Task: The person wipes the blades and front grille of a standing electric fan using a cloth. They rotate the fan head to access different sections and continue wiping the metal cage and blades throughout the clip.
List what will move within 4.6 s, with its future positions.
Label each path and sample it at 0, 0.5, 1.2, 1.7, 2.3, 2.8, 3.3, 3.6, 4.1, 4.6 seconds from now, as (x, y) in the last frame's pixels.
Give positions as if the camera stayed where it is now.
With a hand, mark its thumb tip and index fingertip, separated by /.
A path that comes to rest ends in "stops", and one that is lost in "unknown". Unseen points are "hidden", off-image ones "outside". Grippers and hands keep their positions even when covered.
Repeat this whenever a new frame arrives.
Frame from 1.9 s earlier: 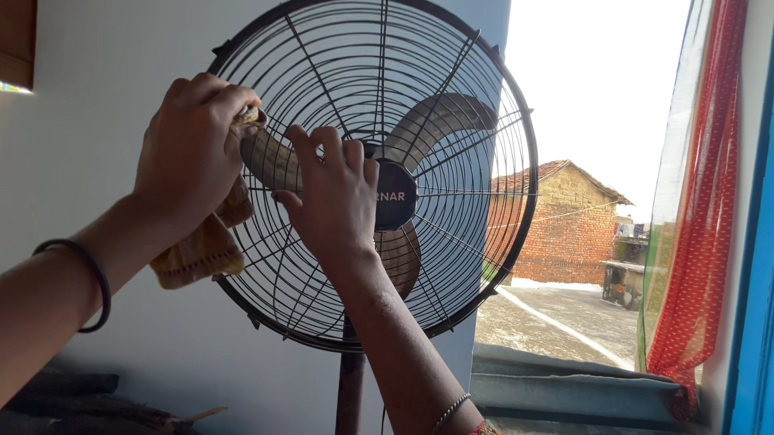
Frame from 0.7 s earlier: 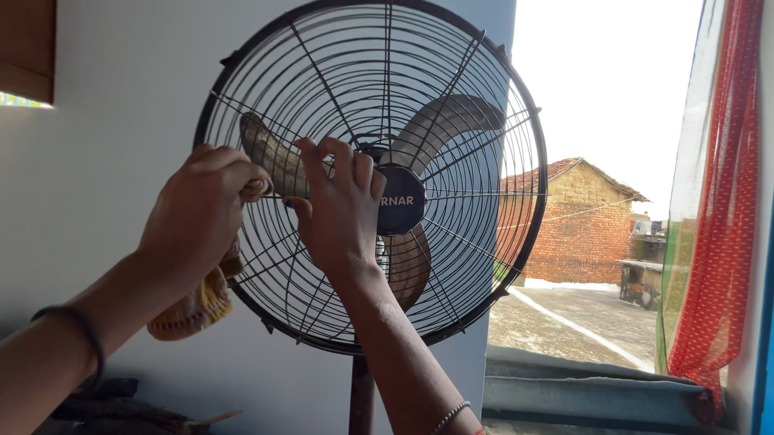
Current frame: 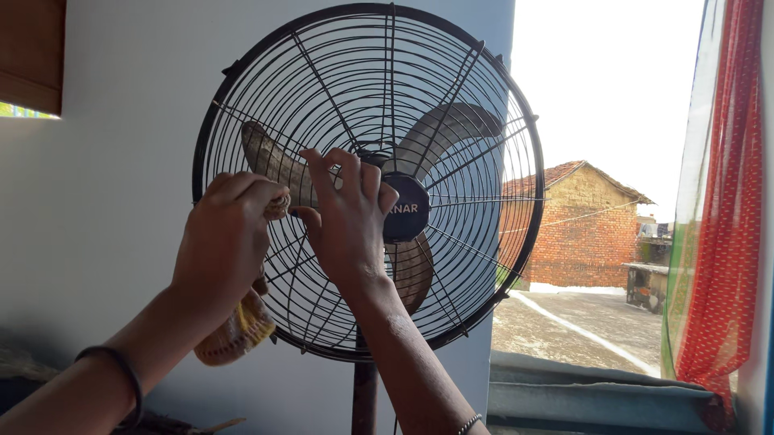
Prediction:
yellow-brown cloth: (244, 312) (249, 261) (249, 294) (253, 273) (240, 265) (259, 322) (277, 268) (300, 292) (279, 291) (309, 308)
left hand: (263, 215)/(278, 193) (277, 151)/(292, 137) (267, 207)/(265, 181) (270, 163)/(286, 146) (267, 168)/(289, 152) (280, 231)/(301, 202) (299, 162)/(324, 132) (303, 216)/(328, 174) (305, 196)/(321, 175) (309, 230)/(330, 198)
right hand: (299, 213)/(304, 155) (299, 213)/(309, 153) (296, 225)/(319, 148) (295, 225)/(318, 157) (311, 232)/(319, 157) (312, 227)/(328, 158) (318, 226)/(335, 145) (321, 226)/(337, 156) stops

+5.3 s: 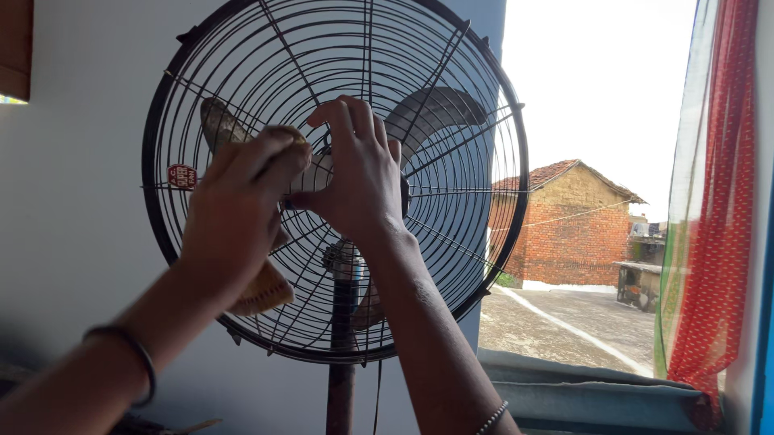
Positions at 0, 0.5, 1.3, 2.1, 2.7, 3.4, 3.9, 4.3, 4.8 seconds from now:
yellow-brown cloth: (264, 280) (239, 289) (257, 307) (256, 315) (280, 303) (165, 297) (246, 320) (206, 319) (184, 312)
left hand: (284, 193)/(305, 147) (262, 203)/(285, 162) (269, 227)/(288, 172) (275, 256)/(301, 187) (292, 218)/(309, 178) (204, 186)/(216, 161) (268, 230)/(297, 187) (228, 200)/(253, 175) (217, 206)/(247, 173)
right hand: (288, 203)/(313, 116) (291, 212)/(297, 136) (291, 230)/(329, 156) (293, 245)/(319, 168) (306, 241)/(321, 178) (301, 240)/(320, 165) (302, 237)/(323, 169) (304, 239)/(323, 172) (303, 238)/(318, 167)

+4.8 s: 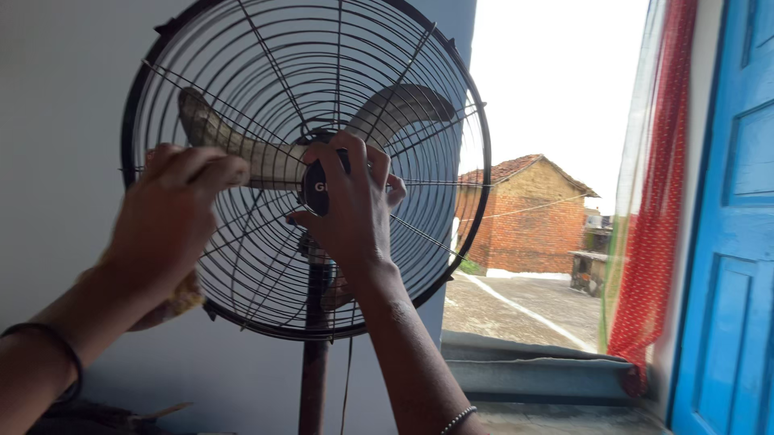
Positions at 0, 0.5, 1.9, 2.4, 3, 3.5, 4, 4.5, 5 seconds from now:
yellow-brown cloth: (175, 294) (295, 294) (206, 191) (289, 278) (224, 214) (242, 247) (207, 233) (198, 227) (162, 211)
black pedestal fan: (324, 179) (330, 178) (338, 168) (335, 172) (337, 173) (340, 172) (337, 173) (339, 175) (340, 178)
left hand: (207, 196)/(236, 166) (286, 218)/(307, 168) (201, 98)/(192, 86) (303, 175)/(301, 143) (259, 171)/(273, 130) (267, 165)/(281, 137) (286, 182)/(299, 141) (276, 167)/(264, 123) (242, 155)/(236, 110)
right hand: (288, 228)/(304, 162) (304, 217)/(314, 147) (286, 228)/(308, 153) (305, 218)/(313, 148) (300, 223)/(308, 150) (304, 219)/(315, 144) (302, 221)/(316, 150) (301, 216)/(315, 154) (305, 224)/(322, 163)

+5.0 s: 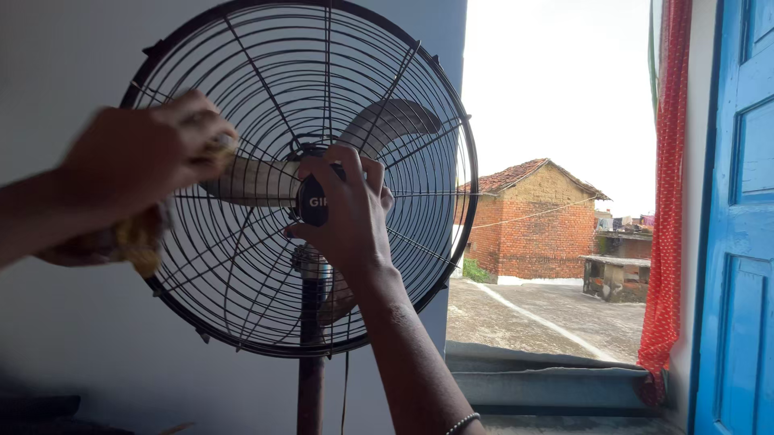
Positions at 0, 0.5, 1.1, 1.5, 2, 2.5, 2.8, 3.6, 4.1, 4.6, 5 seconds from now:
yellow-brown cloth: (135, 230) (205, 257) (130, 216) (209, 253) (88, 209) outside outside (92, 209) (184, 273) (108, 239) (152, 273)
black pedestal fan: (317, 191) (321, 188) (325, 191) (318, 187) (309, 185) (301, 191) (301, 191) (294, 190) (300, 194) (308, 189) (312, 197)
left hand: (218, 170)/(211, 125) (295, 196)/(285, 149) (216, 151)/(193, 107) (295, 188)/(270, 154) (162, 133)/(140, 89) (43, 141)/(9, 114) (22, 170)/outside (116, 83)/(100, 66) (210, 162)/(194, 134) (181, 145)/(167, 110) (211, 177)/(199, 152)
right hand: (283, 238)/(298, 176) (290, 235)/(305, 166) (296, 232)/(306, 173) (296, 232)/(302, 172) (292, 231)/(285, 174) (196, 228)/(222, 144) (154, 207)/(169, 97) (187, 211)/(196, 117) (213, 186)/(190, 108) (197, 210)/(201, 109) (200, 204)/(204, 116)

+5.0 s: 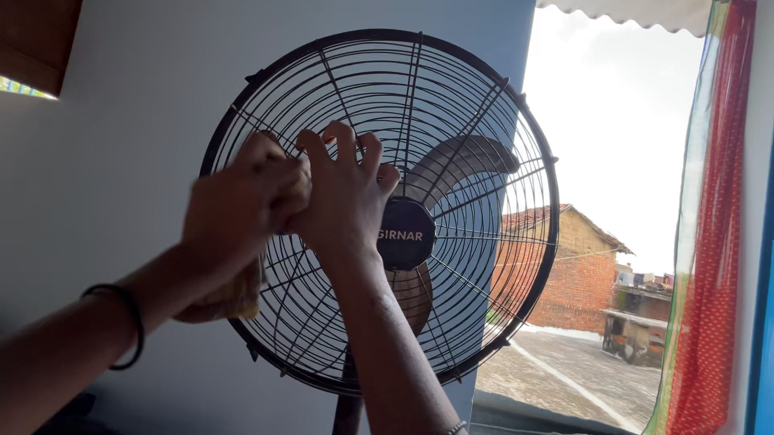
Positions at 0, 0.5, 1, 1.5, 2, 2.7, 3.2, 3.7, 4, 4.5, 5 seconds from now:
yellow-brown cloth: (236, 288) (220, 255) (233, 240) (210, 241) (186, 253) (154, 279) (178, 281) (317, 334) (277, 342) (320, 341) (288, 350)
left hand: (302, 198)/(296, 173) (273, 160)/(268, 141) (236, 133)/(220, 117) (213, 125)/(198, 126) (215, 154)/(203, 158) (195, 180)/(191, 192) (206, 180)/(194, 190) (366, 240)/(352, 220) (329, 238)/(318, 216) (347, 232)/(336, 224) (317, 254)/(323, 226)
right hand: (284, 223)/(305, 139) (277, 238)/(298, 145) (275, 238)/(303, 144) (276, 228)/(307, 142) (273, 234)/(305, 142) (292, 210)/(352, 107) (304, 295)/(333, 215) (338, 278)/(383, 203) (337, 266)/(378, 202) (354, 276)/(382, 202) (342, 284)/(383, 206)

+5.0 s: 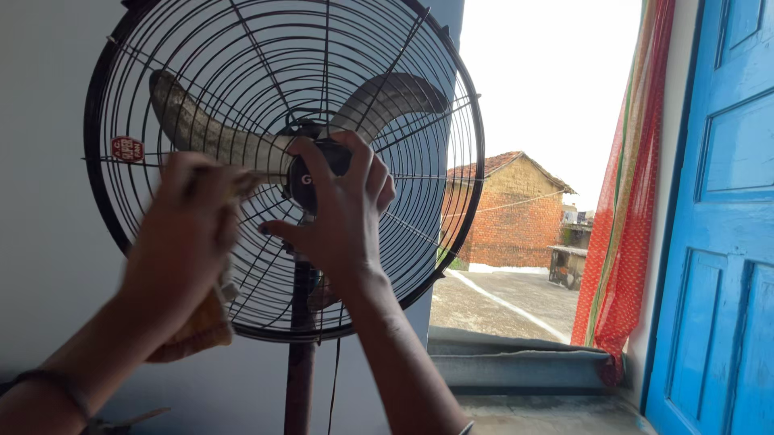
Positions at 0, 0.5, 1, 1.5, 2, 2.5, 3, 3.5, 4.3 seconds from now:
yellow-brown cloth: (208, 308) (244, 297) (185, 306) (273, 302) (150, 299) (217, 302) (184, 294) (191, 302) (200, 304)
left hand: (229, 207)/(230, 177) (271, 176)/(283, 141) (194, 216)/(229, 175) (300, 193)/(290, 152) (196, 191)/(181, 154) (262, 207)/(257, 161) (221, 179)/(203, 152) (236, 190)/(220, 157) (253, 191)/(246, 159)
right hand: (262, 236)/(291, 148) (267, 225)/(300, 143) (266, 222)/(295, 150) (296, 210)/(300, 146) (262, 222)/(289, 152) (263, 221)/(288, 146) (264, 222)/(281, 150) (260, 226)/(282, 147) (246, 207)/(282, 140)

